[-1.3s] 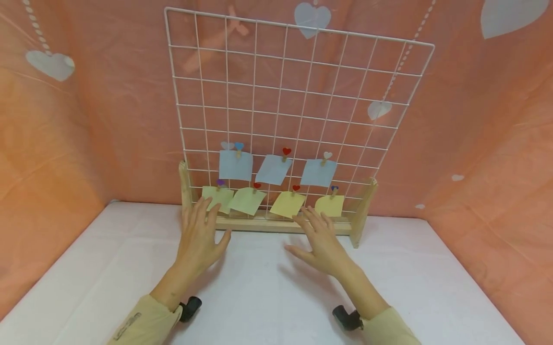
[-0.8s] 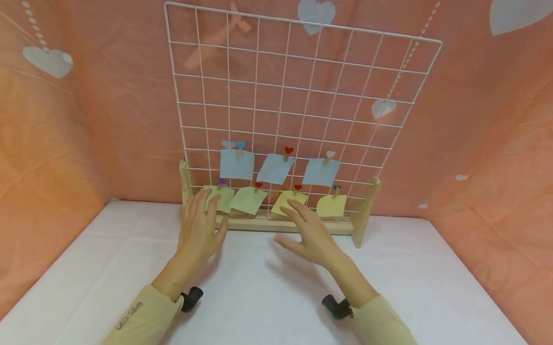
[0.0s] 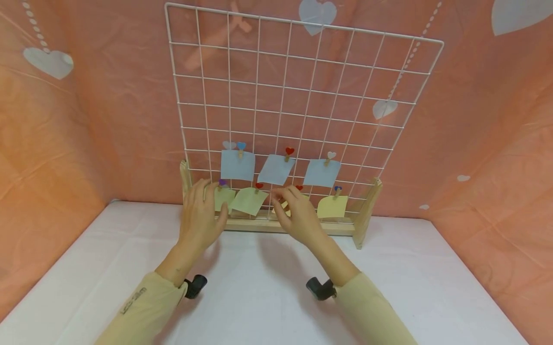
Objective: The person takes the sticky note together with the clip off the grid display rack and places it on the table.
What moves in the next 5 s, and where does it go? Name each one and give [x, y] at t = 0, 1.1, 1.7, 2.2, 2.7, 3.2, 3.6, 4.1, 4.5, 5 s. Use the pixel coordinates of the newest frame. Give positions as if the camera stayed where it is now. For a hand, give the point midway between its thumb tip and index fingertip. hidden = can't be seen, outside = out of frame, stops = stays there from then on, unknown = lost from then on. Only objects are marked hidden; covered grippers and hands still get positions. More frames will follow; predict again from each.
light blue sticky note: [238, 165] [238, 165] [238, 165] [238, 165] [235, 166] [235, 167] [236, 168] [242, 171] [239, 181] [238, 189]
wooden clip with blue heart: [241, 149] [241, 149] [241, 149] [240, 148] [240, 148] [241, 150] [242, 150] [251, 150] [257, 162] [266, 172]
left hand: [218, 194] [219, 170] [219, 164] [219, 161] [220, 163] [219, 164] [219, 166] [222, 170] [219, 179] [219, 187]
right hand: [268, 199] [246, 157] [241, 147] [237, 144] [236, 145] [236, 146] [237, 143] [248, 146] [254, 157] [264, 168]

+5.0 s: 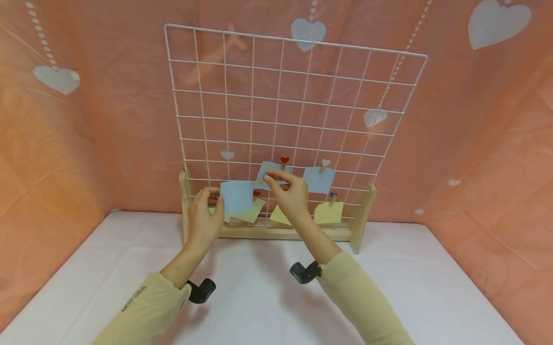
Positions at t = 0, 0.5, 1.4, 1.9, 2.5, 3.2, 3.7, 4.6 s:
light blue sticky note: [237, 196] [238, 204] [243, 211] [238, 217] [231, 227] [225, 239] [218, 245] [202, 252]
wooden clip with blue heart: [264, 179] [275, 188] [290, 203] [297, 210] [305, 221] [317, 233] [328, 237] [341, 248]
left hand: [217, 195] [220, 202] [224, 209] [220, 215] [214, 224] [208, 231] [199, 237] [182, 242]
right hand: [261, 175] [272, 184] [287, 200] [295, 208] [303, 219] [315, 230] [326, 233] [340, 242]

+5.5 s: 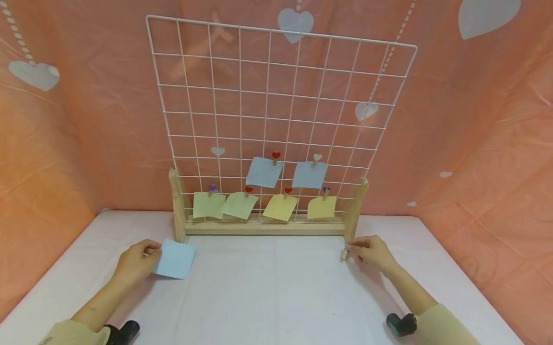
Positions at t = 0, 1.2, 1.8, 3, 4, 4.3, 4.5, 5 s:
light blue sticky note: [175, 260] [164, 269] [158, 265] stops
left hand: [155, 248] [147, 263] [146, 256] [182, 231] [204, 207] [209, 202] [213, 199] [224, 195]
right hand: [345, 246] [348, 256] [353, 251] [339, 223] [316, 206] [311, 201] [309, 197] [302, 188]

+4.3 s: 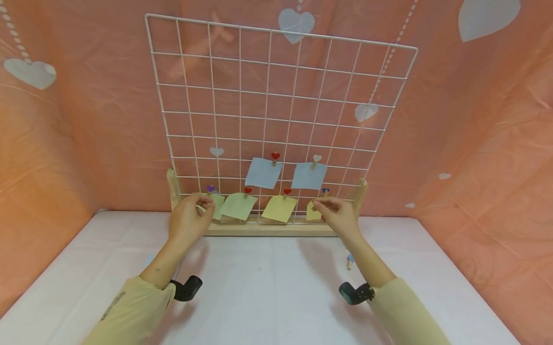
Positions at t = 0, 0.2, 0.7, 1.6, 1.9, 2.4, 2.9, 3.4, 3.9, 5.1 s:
light blue sticky note: [264, 173] [264, 173] [264, 173] [264, 173] [264, 173] [264, 173] [265, 175] [266, 175] [263, 178] [248, 198]
wooden clip with red heart: [275, 158] [275, 158] [275, 158] [275, 158] [275, 158] [275, 158] [273, 158] [274, 159] [276, 157] [293, 181]
left hand: [208, 203] [212, 200] [222, 196] [239, 182] [244, 178] [245, 175] [248, 176] [248, 177] [245, 181] [230, 202]
right hand: [311, 202] [308, 199] [301, 189] [288, 171] [282, 163] [275, 157] [271, 154] [272, 155] [274, 152] [292, 180]

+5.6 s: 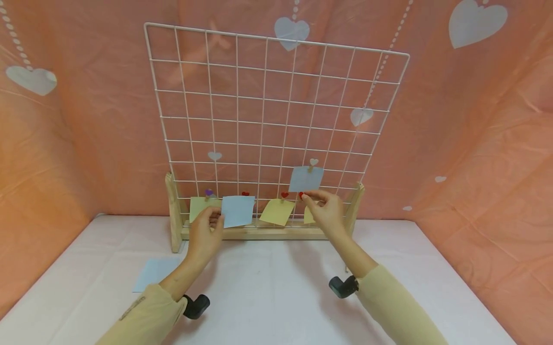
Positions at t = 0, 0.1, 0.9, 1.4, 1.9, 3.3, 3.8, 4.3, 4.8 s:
light blue sticky note: [238, 211] [235, 212] [224, 224] [218, 232] [215, 241] [207, 262] [206, 271] [205, 272] [206, 268]
wooden clip with red heart: [302, 196] [303, 198] [316, 218] [324, 226] [331, 237] [339, 253] [337, 257] stops
left hand: [220, 215] [218, 216] [207, 228] [199, 236] [196, 244] [186, 263] [186, 269] [186, 272] [189, 262]
right hand: [299, 194] [302, 196] [315, 215] [323, 223] [330, 234] [339, 252] [337, 255] [338, 257] [338, 251]

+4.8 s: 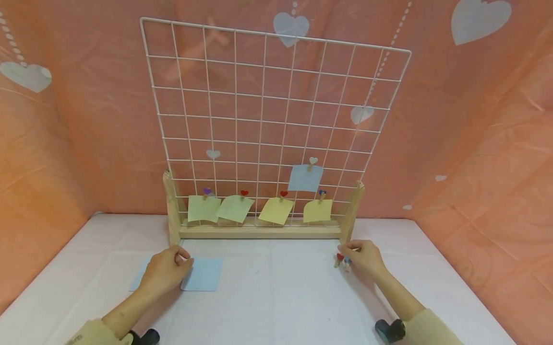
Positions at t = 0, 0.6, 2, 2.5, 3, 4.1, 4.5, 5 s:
left hand: [187, 261] [205, 244] [257, 199] [269, 189] [277, 182] [290, 175] stops
right hand: [338, 250] [338, 236] [336, 201] [332, 188] [327, 177] [311, 158] stops

